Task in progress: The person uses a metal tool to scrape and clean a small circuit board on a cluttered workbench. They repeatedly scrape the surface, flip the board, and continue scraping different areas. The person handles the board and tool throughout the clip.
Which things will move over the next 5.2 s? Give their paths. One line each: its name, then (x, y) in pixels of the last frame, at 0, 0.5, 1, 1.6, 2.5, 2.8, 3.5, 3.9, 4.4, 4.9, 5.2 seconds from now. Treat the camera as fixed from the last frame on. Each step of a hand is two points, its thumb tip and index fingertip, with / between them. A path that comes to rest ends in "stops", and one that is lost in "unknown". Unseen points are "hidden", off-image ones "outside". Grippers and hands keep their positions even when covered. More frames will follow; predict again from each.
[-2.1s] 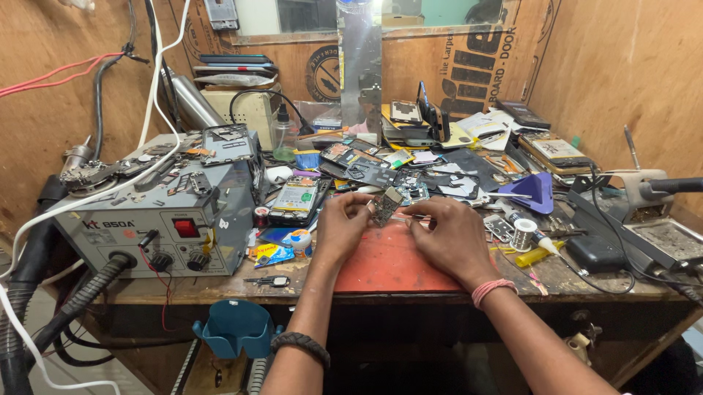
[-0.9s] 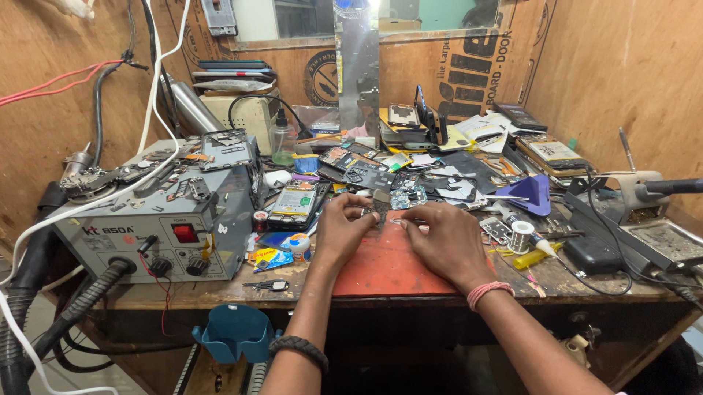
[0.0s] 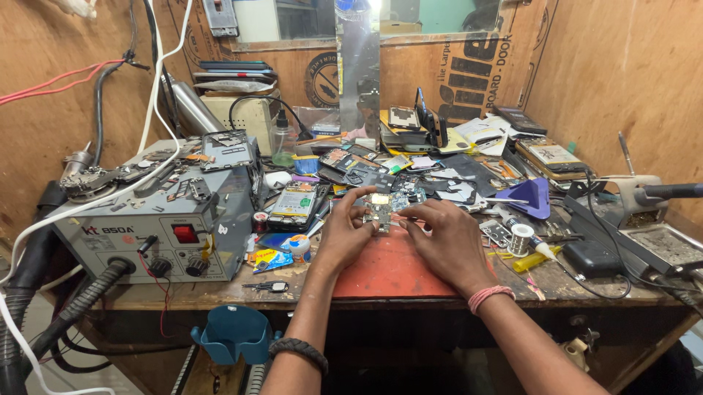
small circuit board: (379, 212) (382, 215) (385, 216) (385, 215) (386, 216) (387, 216) (388, 217) (386, 215) (361, 205) (373, 221) (378, 224)
left hand: (377, 227)/(374, 188) (380, 228)/(380, 191) (380, 231)/(383, 192) (381, 230)/(381, 192) (381, 230)/(384, 192) (382, 231)/(384, 192) (383, 232)/(386, 191) (380, 231)/(381, 192) (351, 207)/(355, 183) (362, 206)/(379, 203) (394, 221)/(384, 209)
right hand: (407, 225)/(402, 216) (405, 223)/(401, 214) (405, 223)/(403, 217) (406, 223)/(404, 215) (404, 224)/(403, 217) (405, 224)/(403, 218) (406, 221)/(404, 215) (405, 219)/(405, 213) (431, 210)/(422, 196) (415, 217)/(410, 208) (407, 223)/(399, 214)

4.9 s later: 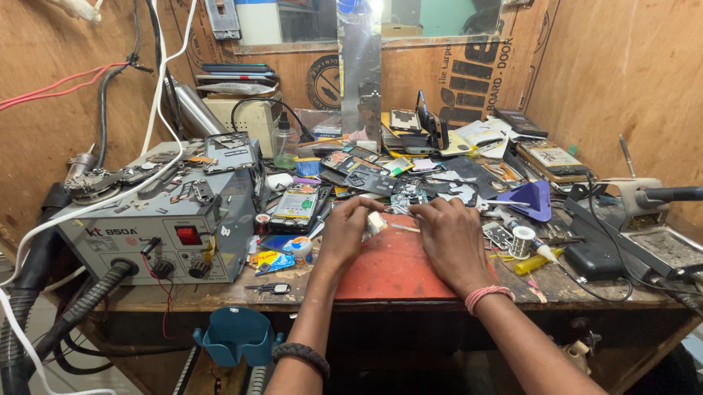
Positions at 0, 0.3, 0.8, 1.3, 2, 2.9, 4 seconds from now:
small circuit board: (375, 224) (379, 227) (375, 232) (375, 232) (384, 230) (391, 230) (391, 230)
flat metal scraping tool: hidden hidden hidden hidden (431, 198) (421, 213) (422, 212)
thin metal tweezers: hidden hidden (333, 184) (313, 203) stops
left hand: (364, 209)/(380, 206) (395, 224)/(386, 212) (331, 200)/(329, 208) (356, 209)/(339, 213) (390, 235)/(383, 218) (393, 241)/(396, 216) (395, 241)/(396, 217)
right hand: (416, 220)/(411, 211) (408, 226)/(400, 217) (426, 216)/(425, 207) (442, 229)/(453, 218) (435, 207)/(440, 183) (411, 208)/(413, 215) (414, 208)/(414, 214)

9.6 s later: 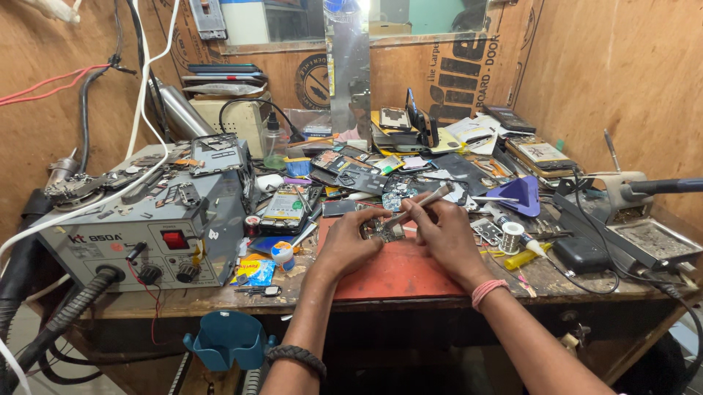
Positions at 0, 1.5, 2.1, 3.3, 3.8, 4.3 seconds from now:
left hand: (376, 244)/(386, 213) (379, 225)/(368, 214) (381, 229)/(375, 219) (383, 228)/(375, 222) stops
right hand: (406, 204)/(407, 209) (396, 227)/(403, 222) stops

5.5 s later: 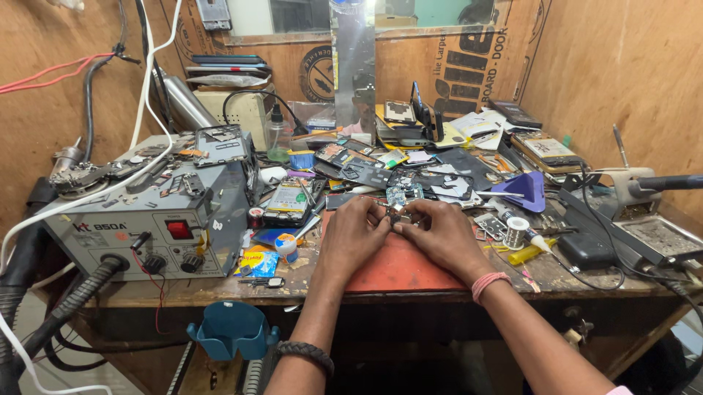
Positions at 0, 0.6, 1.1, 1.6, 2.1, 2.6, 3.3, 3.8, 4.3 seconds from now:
left hand: (386, 220)/(378, 218) (388, 221)/(376, 219) (358, 203)/(354, 202) (374, 214)/(371, 198) (391, 217)/(393, 203) (389, 215)/(394, 208) (370, 206)/(369, 201) (351, 215)/(354, 214) (373, 207)/(375, 201)
right hand: (397, 228)/(406, 213) (397, 227)/(402, 216) (405, 215)/(413, 206) (404, 215)/(408, 208) (401, 216)/(405, 207) (399, 219)/(403, 211) (404, 214)/(410, 206) (407, 215)/(411, 206) (410, 209)/(405, 202)

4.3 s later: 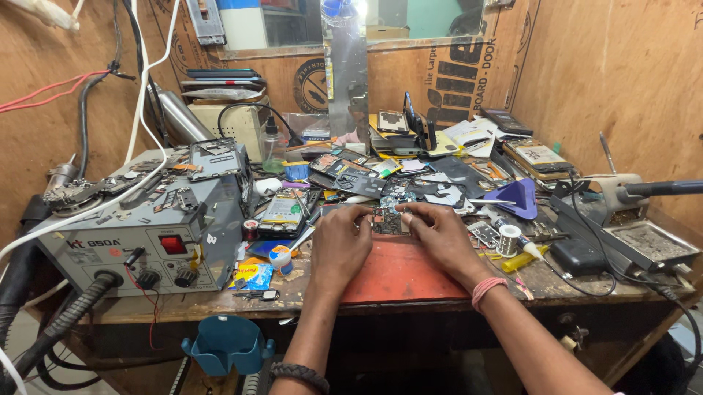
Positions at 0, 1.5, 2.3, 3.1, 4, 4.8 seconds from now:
small circuit board: (389, 222) (390, 225) (387, 222) (395, 229) (389, 236) (385, 241)
left hand: (365, 217)/(368, 211) (373, 224)/(366, 227) (374, 229)/(364, 229) (341, 227)/(338, 227) (360, 223)/(354, 223) (361, 223)/(352, 215)
right hand: (403, 218)/(398, 211) (404, 222)/(395, 215) (404, 220)/(397, 217) (406, 219)/(403, 214) (402, 227)/(403, 218) (400, 234)/(400, 227)

